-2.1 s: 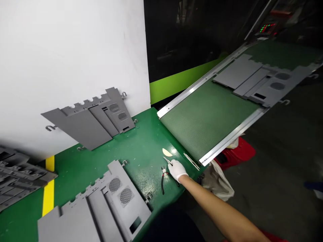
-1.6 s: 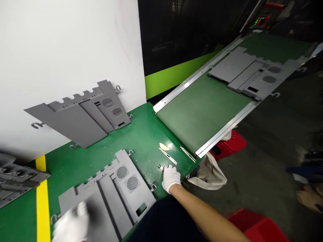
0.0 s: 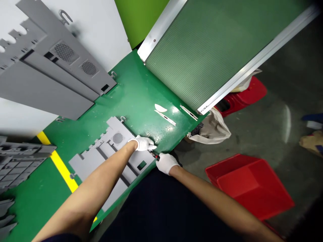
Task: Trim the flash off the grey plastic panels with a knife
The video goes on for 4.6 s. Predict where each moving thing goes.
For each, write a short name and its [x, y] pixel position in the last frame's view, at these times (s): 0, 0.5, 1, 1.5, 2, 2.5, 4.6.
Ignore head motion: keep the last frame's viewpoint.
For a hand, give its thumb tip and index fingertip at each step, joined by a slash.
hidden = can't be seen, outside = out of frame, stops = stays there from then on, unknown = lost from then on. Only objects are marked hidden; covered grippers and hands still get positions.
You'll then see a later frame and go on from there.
grey plastic panel: [112, 163] [111, 165] [110, 163] [109, 164] [104, 156] [113, 167] [110, 165]
red and black side cutters: [156, 157] [156, 156] [156, 155] [157, 155] [163, 154] [147, 139] [124, 127]
left hand: [158, 146]/[149, 150] [159, 149]/[150, 149] [158, 148]/[151, 149] [156, 144]/[151, 145] [187, 131]/[183, 136] [124, 110]/[122, 115] [112, 114]/[114, 118]
right hand: [157, 162]/[160, 161] [162, 162]/[161, 160] [160, 162]/[160, 161] [162, 162]/[162, 159] [164, 158]/[164, 159] [143, 140]/[149, 145] [119, 125]/[130, 133]

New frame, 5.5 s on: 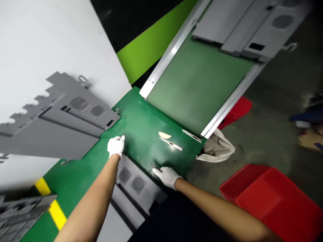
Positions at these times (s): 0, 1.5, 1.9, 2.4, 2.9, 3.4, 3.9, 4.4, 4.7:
grey plastic panel: [126, 202] hidden [137, 199] [140, 194] [139, 192] [140, 192] [140, 191] [140, 192] [138, 195]
red and black side cutters: [157, 168] [180, 176] [177, 169] [177, 169] [177, 169] [177, 169] [175, 167] stops
right hand: [153, 169]/[158, 177] [178, 179]/[183, 183] [175, 172]/[181, 173] [175, 172]/[180, 172] [175, 172]/[181, 172] stops

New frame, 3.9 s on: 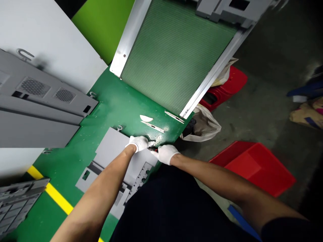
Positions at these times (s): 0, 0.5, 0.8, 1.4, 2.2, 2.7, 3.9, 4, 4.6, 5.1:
grey plastic panel: [119, 173] [118, 174] [115, 176] [117, 174] [119, 176] [111, 173] [116, 167] stops
red and black side cutters: [155, 150] [154, 150] [154, 149] [155, 149] [152, 148] [165, 145] [124, 135] stops
left hand: [155, 143]/[146, 148] [155, 143]/[149, 146] [152, 142]/[147, 146] [143, 142]/[141, 145] [145, 141]/[143, 146] [173, 135]/[169, 139] [108, 129]/[110, 128] [108, 129]/[110, 128] [108, 129]/[111, 127] [111, 127]/[113, 128]
right hand: [151, 152]/[161, 153] [151, 152]/[160, 153] [152, 153]/[160, 152] [153, 152]/[161, 153] [150, 152]/[158, 149] [161, 144]/[165, 151] [119, 137]/[130, 139] [119, 136]/[130, 140] [119, 137]/[131, 140] [118, 134]/[129, 139]

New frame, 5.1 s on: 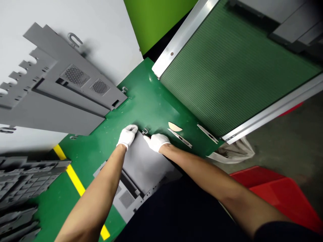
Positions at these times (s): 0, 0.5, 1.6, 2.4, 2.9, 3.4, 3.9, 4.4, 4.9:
grey plastic panel: [139, 173] [138, 174] [130, 163] [137, 179] [98, 230] outside outside outside outside
red and black side cutters: [148, 136] [148, 136] hidden [178, 152] [175, 157] stops
slim metal trimming knife: [180, 138] [180, 138] [180, 138] [180, 138] [175, 135] [145, 183] outside outside outside
left hand: [137, 127]/[138, 127] [154, 130]/[146, 132] [212, 155]/[204, 158] [136, 130]/[131, 133] outside outside/[8, 210] outside/[1, 229] outside outside
right hand: [144, 136]/[152, 143] [144, 137]/[152, 143] [183, 157]/[184, 166] [181, 159]/[186, 154] [179, 144]/[180, 139] [152, 191]/[154, 189] outside outside unknown

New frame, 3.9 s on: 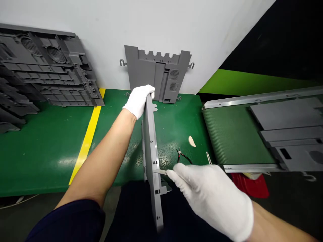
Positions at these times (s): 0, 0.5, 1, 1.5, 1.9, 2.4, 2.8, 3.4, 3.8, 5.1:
grey plastic panel: [151, 158] [149, 156] [148, 158] [147, 158] [149, 158] [145, 151] stops
slim metal trimming knife: [165, 173] [158, 178] [158, 186] [158, 194] [167, 131] [148, 97] [149, 100] [160, 96] [155, 99] [153, 102]
left hand: [154, 89]/[151, 97] [150, 90]/[147, 96] [150, 90]/[146, 96] [148, 90]/[145, 96] [151, 89]/[146, 97] [145, 78]/[144, 95] [147, 80]/[145, 95] [152, 96]/[151, 92] [146, 80]/[151, 96] [147, 80]/[149, 96]
right hand: [170, 173]/[184, 187] [171, 182]/[180, 196] unknown

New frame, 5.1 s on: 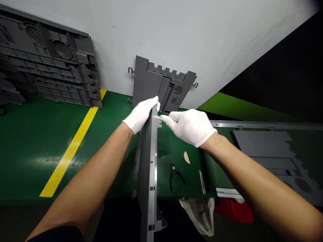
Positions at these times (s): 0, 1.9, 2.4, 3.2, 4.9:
grey plastic panel: [149, 171] [217, 213] [164, 191] [151, 178] [149, 173]
slim metal trimming knife: [160, 118] [252, 194] [172, 150] [175, 202] [164, 203]
right hand: [162, 117]/[174, 125] [255, 209]/outside [153, 170]/[170, 176] [167, 225]/[167, 214] [147, 220]/[174, 220]

